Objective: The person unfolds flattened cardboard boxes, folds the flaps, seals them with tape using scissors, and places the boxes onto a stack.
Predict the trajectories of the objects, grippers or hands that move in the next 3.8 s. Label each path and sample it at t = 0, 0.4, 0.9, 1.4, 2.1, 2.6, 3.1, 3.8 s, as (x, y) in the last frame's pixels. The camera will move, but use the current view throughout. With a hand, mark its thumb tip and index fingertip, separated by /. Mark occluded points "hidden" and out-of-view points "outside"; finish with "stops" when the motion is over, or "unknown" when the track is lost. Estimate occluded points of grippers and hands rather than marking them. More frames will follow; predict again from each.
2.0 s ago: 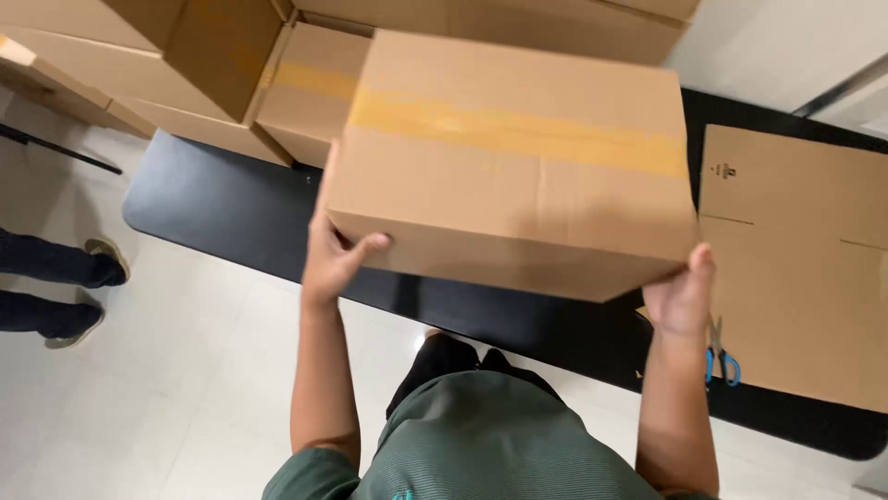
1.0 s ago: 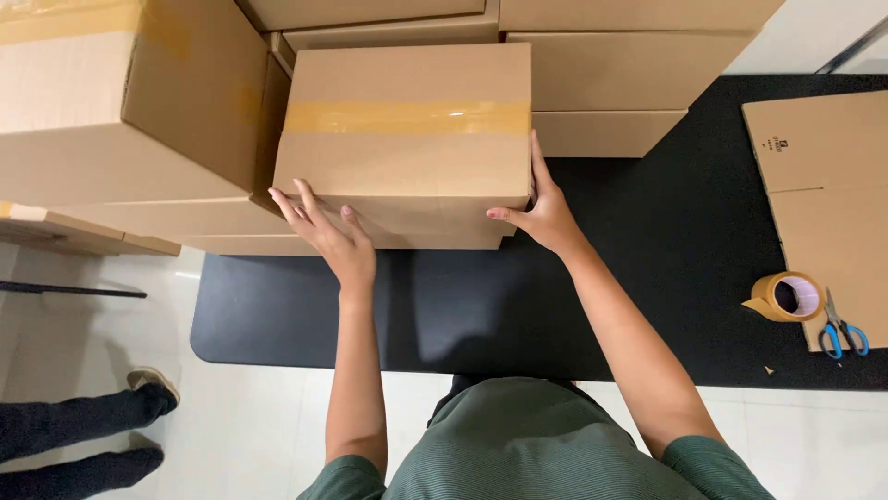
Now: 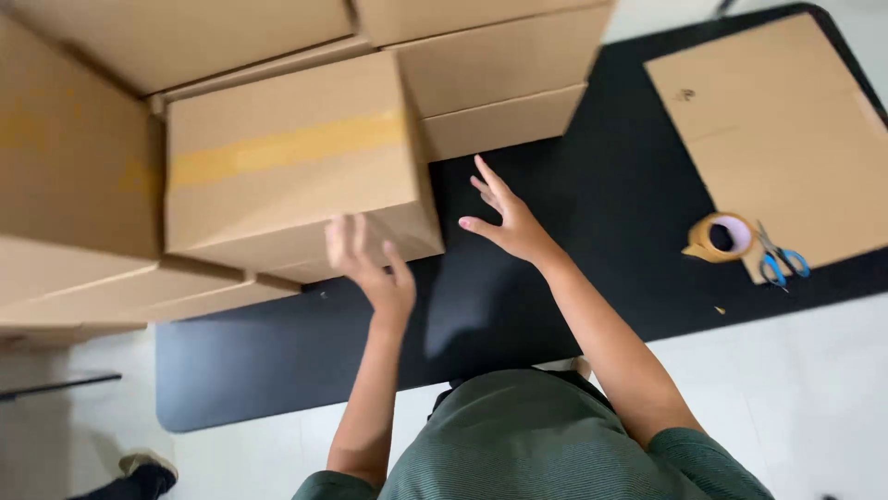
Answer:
cardboard box with printed logo: (777, 142) (777, 142) (777, 142) (777, 142) (777, 142) (777, 142) (758, 159) (829, 160)
roll of brown packing tape: (721, 236) (721, 236) (731, 241) (623, 242) (624, 164) (647, 157) stops
blue-handled scissors: (777, 257) (777, 257) (772, 259) (671, 251) (656, 166) (677, 164) stops
left hand: (387, 240)/(361, 215) (664, 247)/(664, 223) (760, 265)/(763, 233) (659, 259)/(654, 251) (635, 183)/(634, 171) (684, 166)/(680, 148) (725, 199)/(680, 209) (734, 208)/(724, 200)
right hand: (460, 225)/(479, 158) (708, 210)/(711, 195) (764, 281)/(798, 255) (678, 280)/(698, 251) (652, 190)/(678, 164) (724, 188)/(746, 179) (786, 247)/(819, 278) outside

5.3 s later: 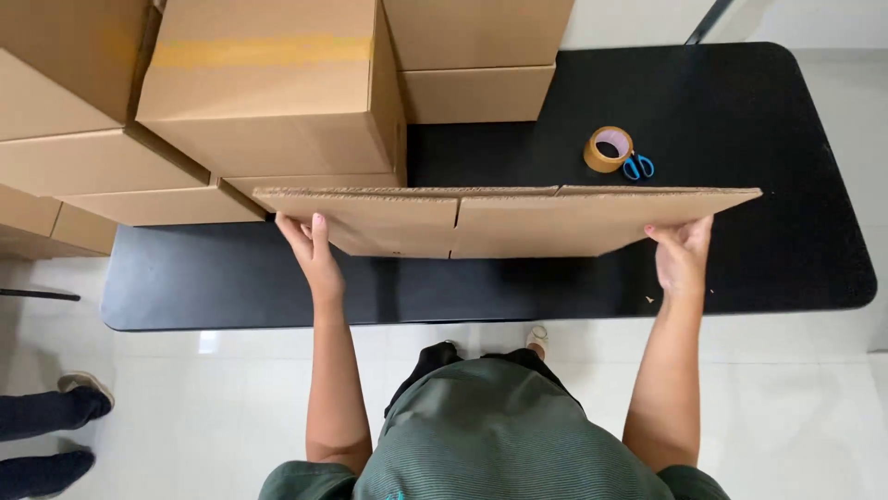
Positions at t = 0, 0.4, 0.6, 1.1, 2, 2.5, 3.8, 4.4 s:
cardboard box with printed logo: (499, 222) (502, 208) (519, 197) (552, 169) (547, 173) (540, 185) (541, 193) (530, 197)
roll of brown packing tape: (608, 149) (608, 149) (608, 149) (608, 149) (608, 149) (608, 149) (619, 119) (549, 162)
left hand: (317, 214)/(294, 197) (312, 222)/(298, 203) (372, 181)/(362, 149) (434, 162)/(424, 122) (529, 225)/(498, 187) (509, 182)/(450, 134) (579, 182)/(568, 146) (489, 155)/(505, 142)
right hand: (642, 230)/(693, 189) (644, 239)/(683, 190) (625, 267)/(656, 214) (742, 190)/(693, 161) (724, 124)/(657, 143) (607, 111)/(595, 92) (625, 142)/(629, 131) (589, 160)/(566, 150)

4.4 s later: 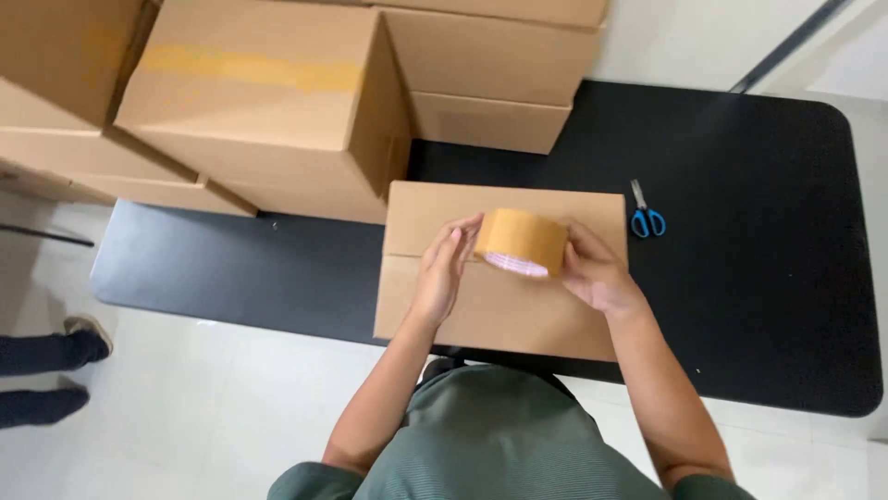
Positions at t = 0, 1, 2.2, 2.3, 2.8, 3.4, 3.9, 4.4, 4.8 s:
cardboard box with printed logo: (499, 275) (499, 275) (499, 275) (499, 275) (499, 275) (507, 270) (510, 274) (501, 271) (522, 272)
roll of brown packing tape: (522, 243) (475, 260) (480, 262) (479, 263) (479, 265) (482, 264) (480, 268) (479, 261) (571, 269)
left hand: (456, 229)/(477, 215) (441, 254)/(439, 234) (351, 246)/(343, 242) (355, 249)/(347, 246) (375, 252)/(369, 249) (397, 256)/(390, 251) (395, 258)/(380, 247) (421, 320)/(404, 207) (420, 313)/(422, 209)
right hand: (566, 248)/(545, 230) (516, 253)/(501, 242) (469, 286)/(487, 236) (466, 289)/(482, 240) (465, 291)/(483, 240) (465, 291)/(485, 237) (463, 289)/(482, 240) (479, 292)/(495, 245) (574, 290)/(581, 249)

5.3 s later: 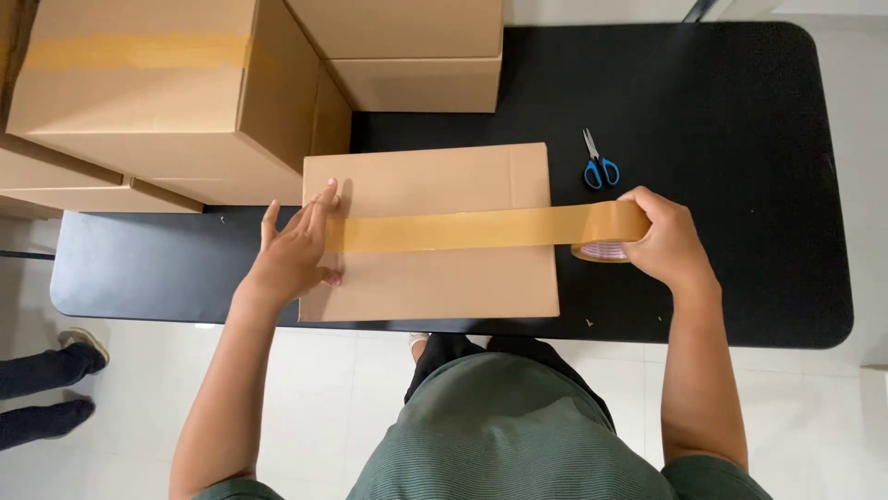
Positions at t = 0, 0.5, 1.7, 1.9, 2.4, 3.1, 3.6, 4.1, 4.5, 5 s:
roll of brown packing tape: (610, 231) (606, 233) (590, 232) (588, 235) (589, 236) (590, 231) (590, 231) (582, 248) (660, 227) (654, 229)
blue-handled scissors: (598, 162) (598, 162) (598, 162) (598, 162) (598, 162) (598, 162) (597, 171) (652, 301) (617, 288) (615, 277)
left hand: (339, 290)/(331, 184) (341, 290)/(336, 188) (605, 269)/(563, 195) (550, 245)/(514, 188) (461, 202)/(409, 170) (481, 200)/(438, 166) (579, 187)/(570, 159) (597, 247)/(615, 224) (653, 215)/(678, 194) (649, 221)/(676, 199)
right hand: (620, 244)/(614, 215) (615, 240)/(609, 217) (596, 238)/(600, 211) (596, 247)/(595, 218) (596, 244)/(592, 221) (607, 192)/(617, 173) (585, 199)/(595, 197) (667, 335)/(622, 309) (628, 293)/(596, 301) (608, 289)/(603, 295)

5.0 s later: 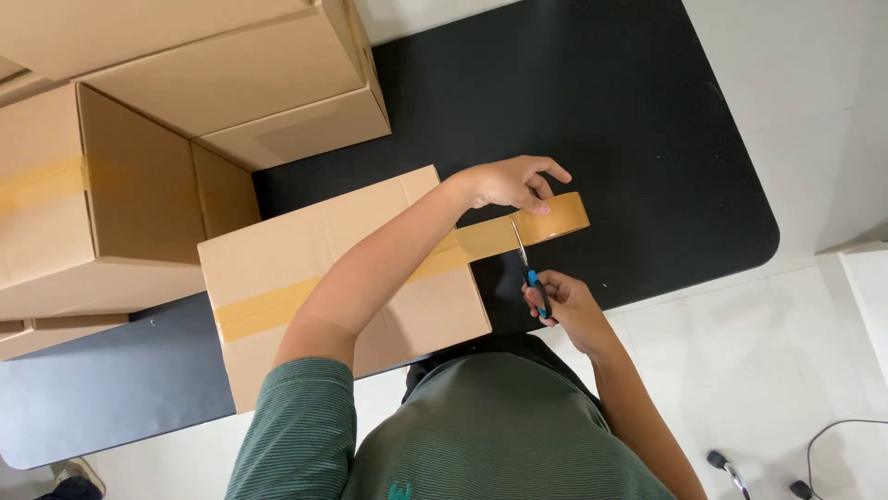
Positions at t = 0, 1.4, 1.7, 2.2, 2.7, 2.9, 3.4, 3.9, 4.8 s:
roll of brown packing tape: (552, 217) (549, 236) (530, 243) (541, 252) (533, 254) stops
blue-handled scissors: (530, 275) (578, 252) (562, 246) (569, 248) stops
left hand: (544, 212)/(564, 182) (564, 246)/(556, 222) (537, 273)/(535, 235) (556, 276)/(544, 247) (557, 307)/(560, 289) (563, 358)/(563, 341) (342, 299)/(297, 275) (259, 333)/(194, 328) (173, 335)/(185, 282)
right hand: (526, 289)/(525, 295) (574, 274)/(585, 267) (567, 266)/(572, 250) (476, 249)/(461, 226) (473, 247)/(470, 228) (466, 249)/(462, 223) (467, 243)/(466, 218) (475, 259)/(444, 230) (456, 247)/(434, 239)

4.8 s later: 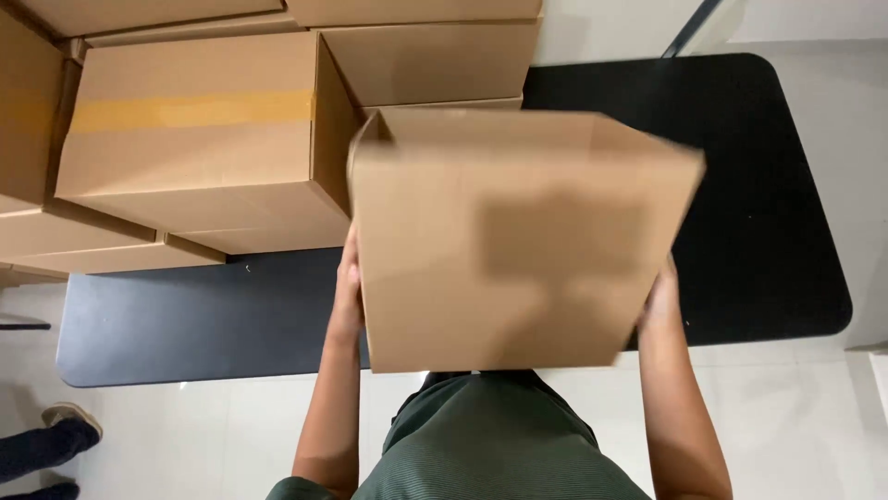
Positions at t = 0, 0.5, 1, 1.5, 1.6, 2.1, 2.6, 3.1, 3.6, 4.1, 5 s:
cardboard box with printed logo: (513, 243) (478, 284) (485, 270) (484, 266) (485, 266) (495, 271) (489, 273) stops
roll of brown packing tape: (633, 277) (633, 277) (633, 277) (633, 277) (633, 277) (633, 277) (633, 277) (629, 278) (613, 242) (467, 254) (458, 258)
left hand: (354, 264)/(362, 223) (404, 287)/(403, 241) (452, 324)/(445, 288) (456, 291)/(446, 256) (462, 289)/(447, 244) (458, 284)/(434, 264) (473, 279)/(471, 251) (463, 278)/(463, 255) (461, 278)/(460, 254) (441, 274)/(435, 250) (440, 271)/(436, 268)
right hand: (651, 234)/(624, 225) (537, 273)/(537, 242) (538, 282)/(531, 260) (593, 213)/(614, 177) (575, 209)/(591, 166) (569, 256)/(558, 231) (565, 289)/(560, 263) (627, 301)/(634, 276) (622, 276)/(623, 262) (466, 285)/(472, 275) (450, 291)/(460, 289)

